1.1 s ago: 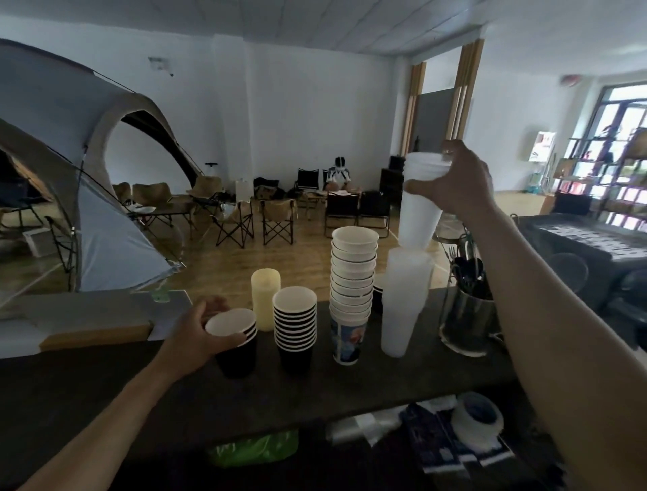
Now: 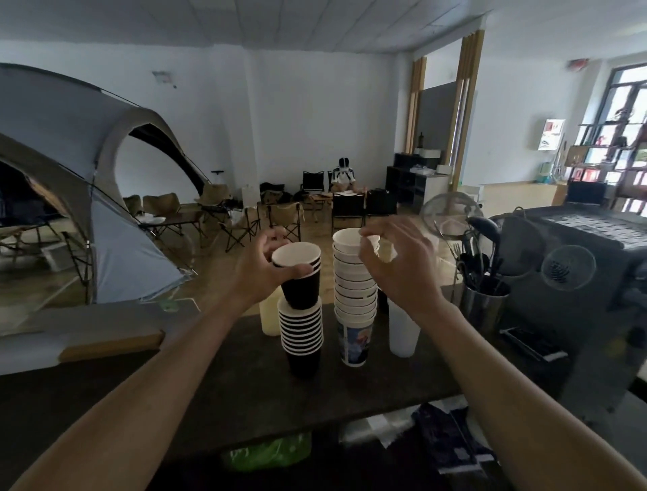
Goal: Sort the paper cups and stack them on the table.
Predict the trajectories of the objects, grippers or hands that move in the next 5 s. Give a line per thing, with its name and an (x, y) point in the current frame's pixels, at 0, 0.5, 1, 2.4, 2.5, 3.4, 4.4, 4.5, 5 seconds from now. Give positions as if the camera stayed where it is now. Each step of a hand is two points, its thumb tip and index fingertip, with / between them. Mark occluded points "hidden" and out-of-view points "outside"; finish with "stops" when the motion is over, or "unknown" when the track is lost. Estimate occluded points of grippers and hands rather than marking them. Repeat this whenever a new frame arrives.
short stack of black paper cups: (299, 275) (299, 300) hidden hidden hidden hidden hidden hidden hidden
tall stack of translucent plastic cups: (403, 324) (403, 324) (403, 324) (403, 324) (403, 324) (403, 324) (385, 253) (381, 253) (369, 256)
stack of white printed paper cups: (355, 298) (355, 298) (355, 298) (322, 265) (317, 263) stops
left hand: (312, 270)/(282, 233) (323, 306)/(289, 267) (330, 321)/(317, 298) (339, 298)/(317, 292) (338, 294)/(312, 291) (371, 329)/(368, 317) (364, 306)/(353, 293) (360, 305)/(348, 291) (360, 310)/(346, 292)
right hand: (365, 239)/(364, 234) (408, 288)/(405, 281) (444, 304)/(449, 290) (344, 310)/(337, 294) (339, 307)/(331, 292) (411, 349)/(407, 343) (372, 303)/(376, 289) (370, 301)/(373, 290) (371, 307)/(370, 300)

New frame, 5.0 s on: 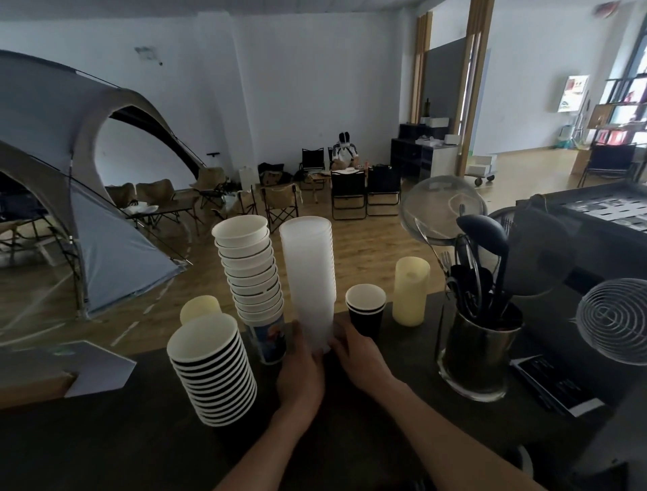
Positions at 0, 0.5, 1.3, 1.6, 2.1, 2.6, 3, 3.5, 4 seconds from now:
tall stack of black paper cups: (216, 379) (216, 379) (320, 362) (372, 320) (377, 242) (368, 261) (364, 280) (367, 281) (368, 284)
left hand: (317, 344)/(300, 318) (242, 461)/(243, 463) (313, 409)/(296, 357) (368, 355)/(352, 311) (376, 264)/(359, 239) (371, 297)/(351, 256) (369, 329)/(345, 278) (374, 338)/(349, 280) (373, 328)/(367, 294)
right hand: (331, 340)/(332, 328) (275, 408)/(275, 355) (319, 410)/(345, 353) (378, 360)/(395, 313) (386, 268)/(397, 236) (379, 286)/(386, 260) (373, 301)/(381, 276) (375, 304)/(384, 279) (387, 302)/(395, 277)

